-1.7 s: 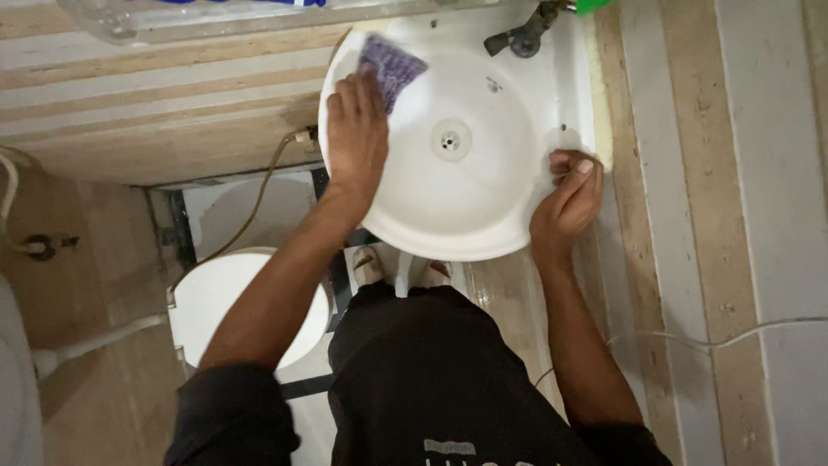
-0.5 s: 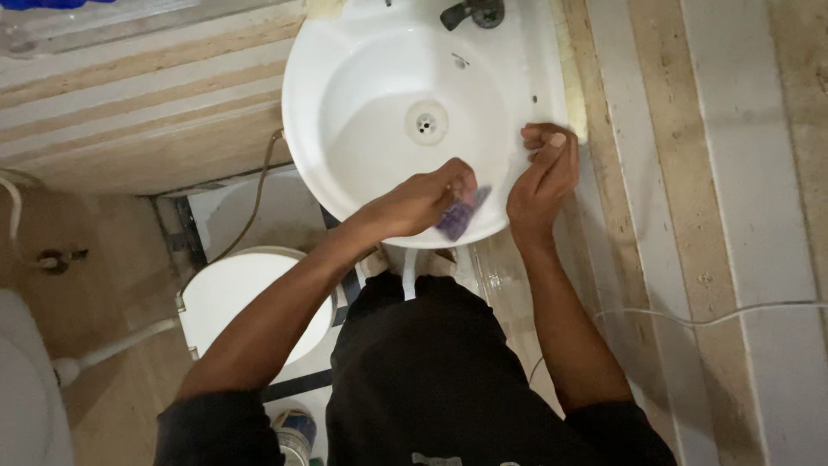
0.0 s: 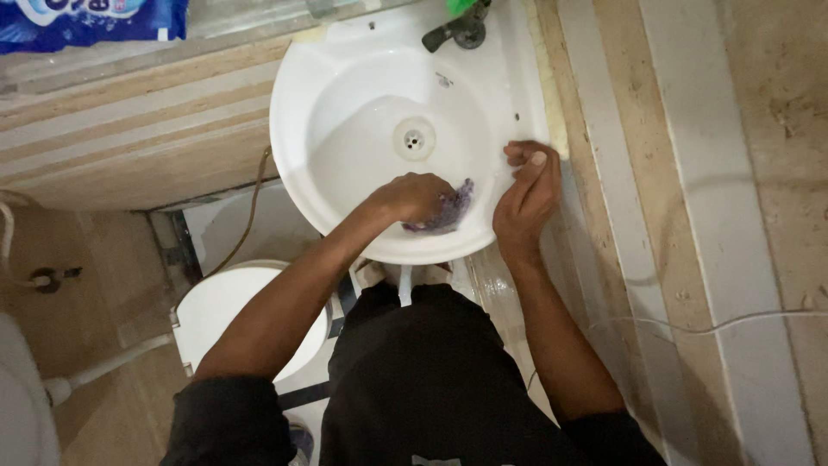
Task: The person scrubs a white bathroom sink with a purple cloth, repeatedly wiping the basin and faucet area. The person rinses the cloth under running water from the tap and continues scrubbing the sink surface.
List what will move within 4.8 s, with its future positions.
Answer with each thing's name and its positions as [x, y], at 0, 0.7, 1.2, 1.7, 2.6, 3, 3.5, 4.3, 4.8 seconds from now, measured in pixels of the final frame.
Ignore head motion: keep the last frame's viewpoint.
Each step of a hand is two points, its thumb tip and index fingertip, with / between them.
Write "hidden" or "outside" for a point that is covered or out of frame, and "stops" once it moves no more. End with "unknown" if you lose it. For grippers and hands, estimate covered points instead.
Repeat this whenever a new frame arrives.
purple scrubbing cloth: [446, 210] [460, 139] [458, 123] [400, 89] [382, 181] [441, 201] [449, 201] [457, 189] [445, 108]
left hand: [437, 206]/[452, 199] [454, 139]/[447, 120] [461, 156]/[453, 126] [420, 105]/[410, 98] [363, 175]/[361, 163] [435, 200]/[429, 203] [424, 206]/[428, 201] [442, 204]/[445, 191] [450, 124]/[443, 118]

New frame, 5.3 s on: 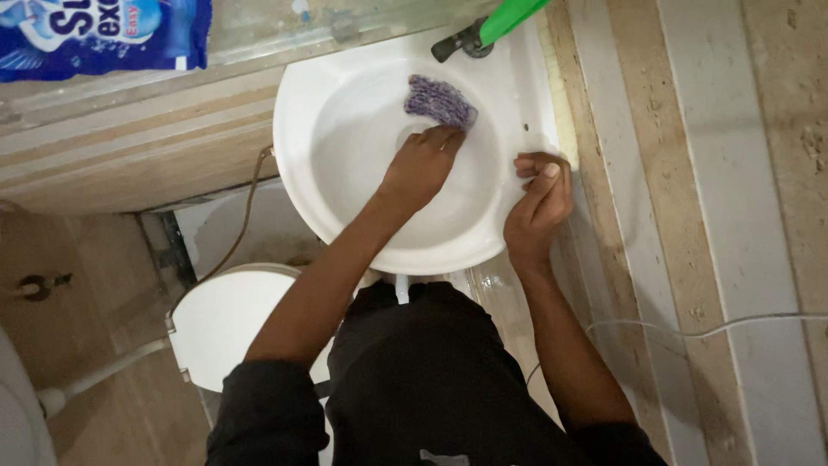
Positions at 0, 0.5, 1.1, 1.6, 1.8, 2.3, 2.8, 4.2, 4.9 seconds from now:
purple scrubbing cloth: [440, 102] [388, 102] [369, 142] [406, 218] [418, 223] [465, 180] [456, 138] [447, 198] [452, 116]
left hand: [441, 157]/[455, 135] [396, 148]/[395, 115] [364, 182]/[357, 164] [390, 195]/[389, 197] [397, 206]/[396, 205] [462, 205]/[467, 195] [422, 142]/[438, 124] [431, 204]/[438, 184] [449, 107]/[454, 104]

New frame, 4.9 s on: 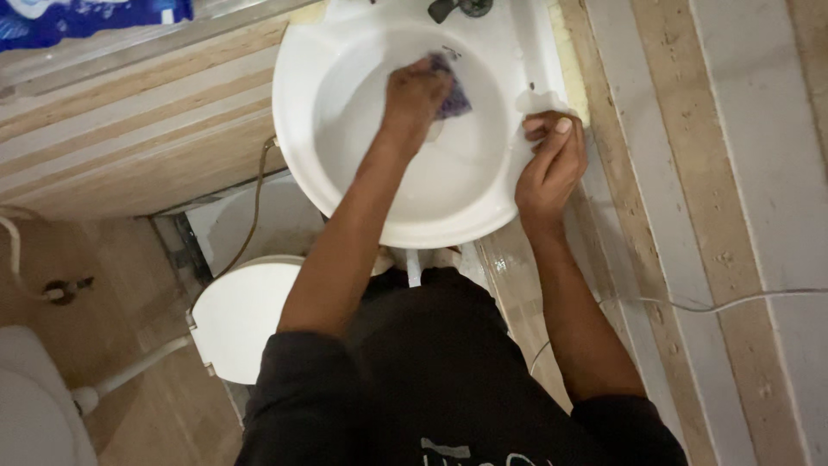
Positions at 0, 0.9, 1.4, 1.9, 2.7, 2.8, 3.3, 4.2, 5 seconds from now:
purple scrubbing cloth: [446, 88] [404, 119] [450, 147] [449, 102] [395, 177] [419, 179] [455, 112] [471, 157] [364, 156]
left hand: [444, 79]/[448, 76] [384, 142]/[384, 132] [461, 177]/[460, 170] [459, 123]/[472, 96] [373, 167]/[369, 169] [397, 185]/[390, 181] [457, 88]/[458, 85] [460, 164]/[466, 151] [356, 172]/[340, 153]

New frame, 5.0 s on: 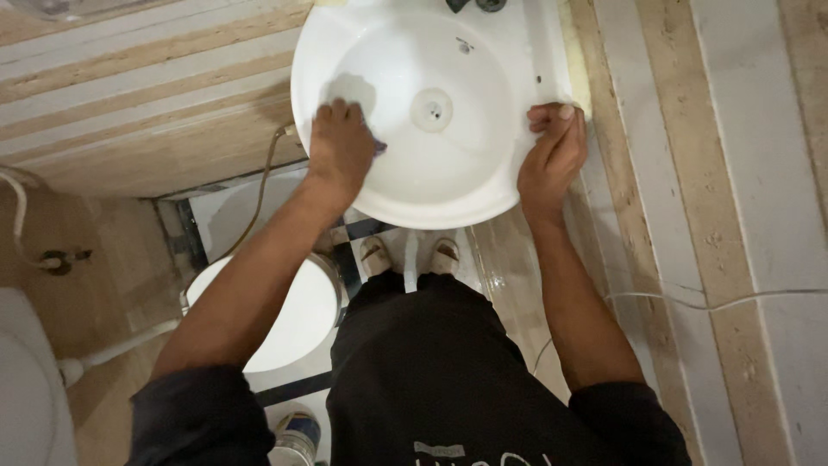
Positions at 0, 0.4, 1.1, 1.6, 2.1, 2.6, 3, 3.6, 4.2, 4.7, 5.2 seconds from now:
purple scrubbing cloth: [375, 146] [471, 191] [452, 207] [508, 148] [434, 200] [345, 161] [324, 105] [373, 78] [423, 50] [480, 101] [475, 72]
left hand: [367, 160]/[352, 142] [466, 188]/[462, 191] [434, 227]/[458, 210] [512, 180]/[536, 135] [420, 221]/[443, 202] [351, 199]/[349, 180] [347, 133]/[330, 97] [371, 80]/[381, 42] [417, 82]/[438, 38] [466, 136]/[498, 97] [462, 99]/[488, 54]
right hand: [569, 109]/[539, 118] [570, 112]/[537, 117] [595, 194]/[558, 177] [587, 222]/[573, 203] [545, 210]/[537, 193] [462, 207]/[455, 193] [444, 193]/[438, 178] [457, 166]/[453, 149] [485, 152]/[483, 137] [512, 162]/[507, 151] [523, 190]/[518, 173]

